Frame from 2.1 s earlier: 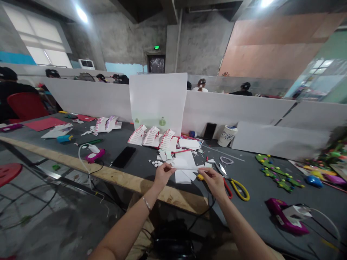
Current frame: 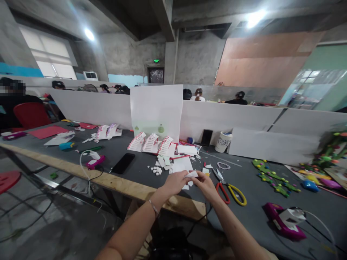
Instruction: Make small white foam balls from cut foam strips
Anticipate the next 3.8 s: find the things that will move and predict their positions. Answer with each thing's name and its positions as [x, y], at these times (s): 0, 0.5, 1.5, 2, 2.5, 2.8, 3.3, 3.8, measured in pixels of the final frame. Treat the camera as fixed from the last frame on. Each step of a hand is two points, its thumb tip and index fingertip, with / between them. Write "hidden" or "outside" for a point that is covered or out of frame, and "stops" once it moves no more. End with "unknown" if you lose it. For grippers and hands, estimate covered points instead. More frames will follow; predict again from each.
white foam strip: [192, 174] [193, 176] [185, 183] [178, 184] [173, 194] stops
left hand: [190, 179]/[190, 183] [190, 179]/[187, 183] [177, 182]/[176, 187] [164, 182]/[165, 184] [162, 193]/[162, 195] [160, 193]/[161, 195] stops
right hand: [191, 178]/[190, 174] [195, 173]/[196, 180] [196, 172]/[196, 175] [189, 185]/[189, 188] [188, 199]/[184, 201] [186, 198]/[186, 202] [187, 195]/[187, 199] [187, 196]/[188, 198]

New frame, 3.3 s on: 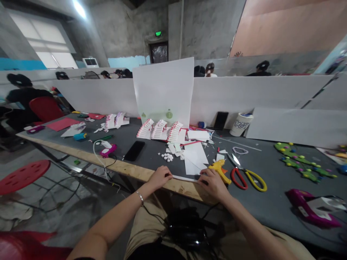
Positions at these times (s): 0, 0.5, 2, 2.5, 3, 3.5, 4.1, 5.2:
left hand: [172, 178]/[171, 179] [171, 177]/[170, 179] [181, 183]/[180, 180] [186, 185]/[184, 180] [183, 178]/[184, 179] [184, 178]/[182, 179] [184, 175]/[182, 176] [176, 178]/[178, 178]

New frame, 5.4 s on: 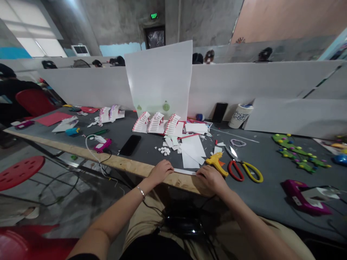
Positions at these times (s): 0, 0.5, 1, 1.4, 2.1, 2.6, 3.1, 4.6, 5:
left hand: [173, 171]/[173, 172] [173, 170]/[173, 171] [172, 169]/[171, 170] [171, 168]/[170, 170] [127, 170]/[128, 165] [184, 173]/[185, 172] [182, 171]/[183, 173] stops
right hand: [197, 173]/[198, 176] [197, 173]/[197, 176] [198, 172]/[198, 175] [198, 171]/[199, 174] [193, 175]/[186, 173] [192, 175]/[186, 172] [194, 171]/[193, 175] [195, 170]/[195, 172] [192, 172]/[191, 173]

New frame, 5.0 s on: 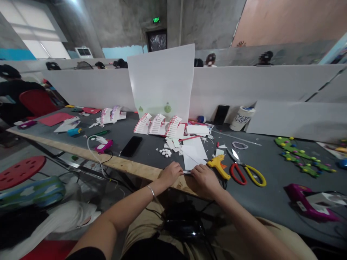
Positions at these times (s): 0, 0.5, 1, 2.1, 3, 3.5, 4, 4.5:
white foam strip: [187, 172] [187, 172] [187, 172] [186, 172] [187, 172] [191, 169] [202, 154] [230, 154]
left hand: [183, 173]/[182, 175] [181, 172]/[180, 174] [177, 171]/[177, 173] [176, 170]/[177, 172] [176, 169]/[177, 172] [180, 173]/[182, 175] [189, 165]/[194, 166] [192, 170]/[195, 173]
right hand: [194, 174]/[193, 176] [196, 173]/[196, 176] [198, 174]/[197, 178] [198, 174]/[198, 178] [199, 173]/[197, 176] [205, 167]/[202, 169] [191, 164]/[190, 165] [219, 153]/[215, 154]

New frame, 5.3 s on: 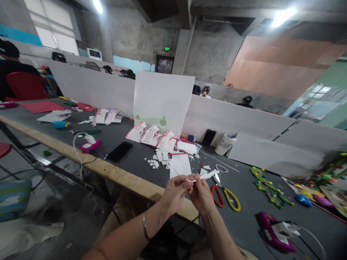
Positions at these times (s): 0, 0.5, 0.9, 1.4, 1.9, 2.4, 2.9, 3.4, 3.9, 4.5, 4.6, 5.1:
white foam strip: [202, 177] [202, 175] [197, 175] [181, 178] [180, 179] [178, 184] [178, 176] [175, 179] [171, 183] [182, 186] [180, 187] [175, 188]
left hand: [193, 183]/[193, 182] [191, 187]/[190, 188] [185, 183]/[181, 184] [183, 177]/[180, 178] [179, 174]/[179, 177] [181, 178]/[177, 177] [181, 179]/[176, 169] [171, 167]/[168, 168] [161, 175]/[162, 175] [179, 186]/[179, 189] [179, 188]/[179, 190] [167, 185]/[169, 187]
right hand: [197, 178]/[193, 180] [194, 180]/[191, 182] [185, 180]/[182, 179] [177, 189]/[176, 193] [182, 180]/[181, 185] [178, 183]/[176, 189] [179, 182]/[176, 187] [178, 185]/[177, 194] [183, 187]/[185, 194] [187, 179]/[183, 185] [183, 182]/[183, 188] [183, 189]/[184, 192]

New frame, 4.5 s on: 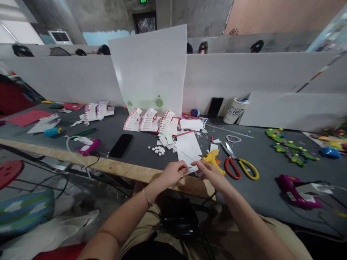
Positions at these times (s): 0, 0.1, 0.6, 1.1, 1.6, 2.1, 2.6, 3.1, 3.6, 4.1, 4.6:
white foam strip: [191, 169] [190, 171] [185, 171] [183, 170] stops
left hand: [188, 170]/[189, 172] [189, 171]/[189, 173] [176, 170]/[178, 171] [175, 168]/[176, 170] [174, 167]/[175, 169] [170, 170]/[171, 171] [170, 168]/[171, 168] [170, 169]/[172, 169] [171, 168]/[172, 171] [171, 171]/[171, 172] [170, 166]/[171, 169]
right hand: [196, 162]/[193, 167] [192, 165]/[193, 171] [193, 170]/[194, 172] [193, 169]/[193, 170] [193, 169]/[190, 172] [195, 173]/[190, 173] [195, 169]/[196, 172] [195, 170]/[193, 171] [195, 173]/[192, 175] [194, 175]/[190, 176] [193, 170]/[192, 172]

